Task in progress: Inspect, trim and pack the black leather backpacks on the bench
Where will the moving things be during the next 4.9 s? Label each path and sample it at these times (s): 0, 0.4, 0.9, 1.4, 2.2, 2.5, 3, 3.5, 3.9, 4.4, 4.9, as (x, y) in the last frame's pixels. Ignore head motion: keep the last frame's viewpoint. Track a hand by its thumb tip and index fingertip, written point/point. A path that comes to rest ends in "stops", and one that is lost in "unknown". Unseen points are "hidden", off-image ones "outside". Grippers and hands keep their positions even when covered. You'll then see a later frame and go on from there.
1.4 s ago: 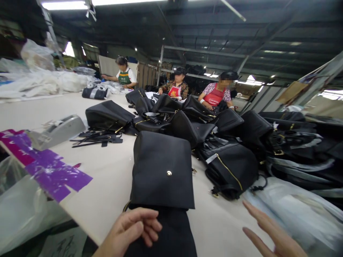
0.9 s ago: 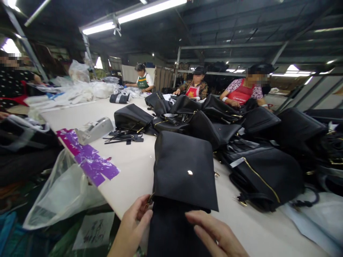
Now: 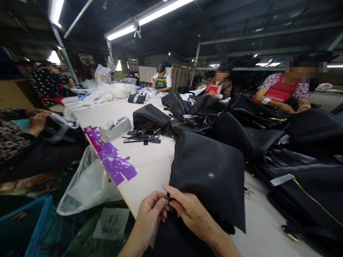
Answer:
left hand: (169, 196)/(169, 202) (167, 192)/(166, 212) (178, 199)/(172, 204) (178, 198)/(172, 211) (179, 199)/(170, 215) (178, 202)/(175, 217) (180, 206)/(179, 219) (178, 211)/(171, 214) (172, 200)/(169, 218) (177, 207)/(174, 220) (170, 209)/(173, 211)
right hand: (173, 202)/(161, 187) (176, 196)/(168, 177) (177, 196)/(168, 179) (177, 196)/(168, 180) (178, 198)/(167, 182) (177, 199)/(167, 184) (176, 202)/(166, 187) stops

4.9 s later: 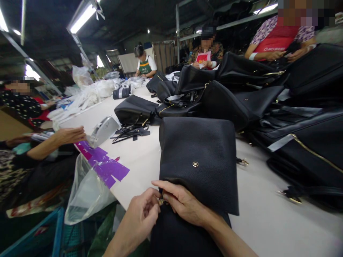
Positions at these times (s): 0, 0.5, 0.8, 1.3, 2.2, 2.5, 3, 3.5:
left hand: (157, 206)/(161, 206) (155, 205)/(158, 211) (152, 206)/(156, 216) (158, 199)/(161, 211) (153, 211)/(155, 221) (164, 212)/(169, 224) (155, 197)/(155, 210) (152, 198)/(150, 215)
right hand: (163, 196)/(151, 184) (165, 195)/(151, 183) (165, 197)/(151, 184) (164, 198)/(151, 184) (163, 198)/(149, 188) (165, 197)/(151, 187) (166, 199)/(157, 196) (167, 200)/(162, 196)

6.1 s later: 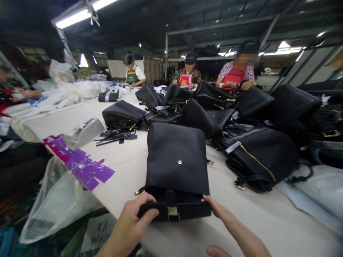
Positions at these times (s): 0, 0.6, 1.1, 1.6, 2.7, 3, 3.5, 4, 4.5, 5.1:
black leather backpack with gold buckle: (177, 171) (178, 168) (180, 168) (180, 168) (183, 178) stops
left hand: (155, 209)/(156, 211) (155, 191)/(156, 189) (175, 190)/(169, 189) (172, 187)/(165, 192) (179, 198)/(182, 186) (187, 194)/(182, 208) (194, 214)/(190, 204) (187, 210)/(188, 205) (189, 218)/(188, 209) (189, 214)/(185, 208)

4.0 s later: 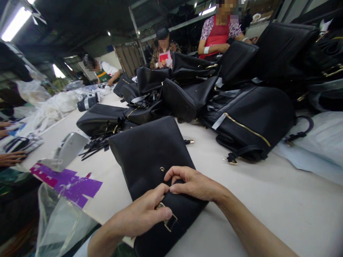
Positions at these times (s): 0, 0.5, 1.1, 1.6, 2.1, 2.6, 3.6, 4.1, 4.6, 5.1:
left hand: (169, 212)/(172, 204) (173, 219)/(172, 208) (171, 217)/(170, 208) (170, 217)/(170, 210) (173, 218)/(170, 208) (171, 217)/(171, 210) (162, 201)/(145, 182) (160, 209)/(156, 184) (165, 200)/(162, 191) (158, 208)/(160, 192)
right hand: (170, 191)/(165, 183) (171, 192)/(166, 183) (172, 192)/(166, 183) (172, 193)/(167, 183) (172, 192)/(167, 184) (173, 193)/(167, 184) (165, 200)/(164, 205) (166, 201)/(166, 204) (168, 199)/(166, 201) (168, 200)/(168, 201)

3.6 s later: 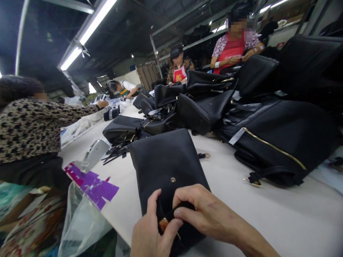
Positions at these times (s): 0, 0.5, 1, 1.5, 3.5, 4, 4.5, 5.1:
black leather backpack with gold buckle: (170, 183) (172, 185) (173, 184) (173, 184) (170, 201) (166, 198) (160, 194) (178, 190)
left hand: (174, 213)/(158, 191) (172, 221)/(168, 195) (177, 213)/(175, 203) (170, 219)/(172, 204) (125, 240)/(129, 218) (132, 223)/(138, 202) (142, 206)/(144, 187) (145, 156)/(156, 165)
right hand: (177, 212)/(176, 217) (178, 214)/(178, 217) (180, 212)/(179, 214) (181, 214)/(180, 215) outside unknown

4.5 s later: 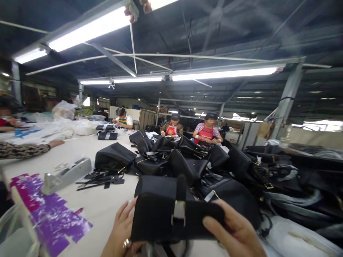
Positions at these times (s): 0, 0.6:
black leather backpack with gold buckle: (171, 218) (183, 218)
left hand: (144, 235)/(149, 216) (167, 185)/(168, 195)
right hand: (203, 217)/(202, 220) (203, 217)/(200, 172)

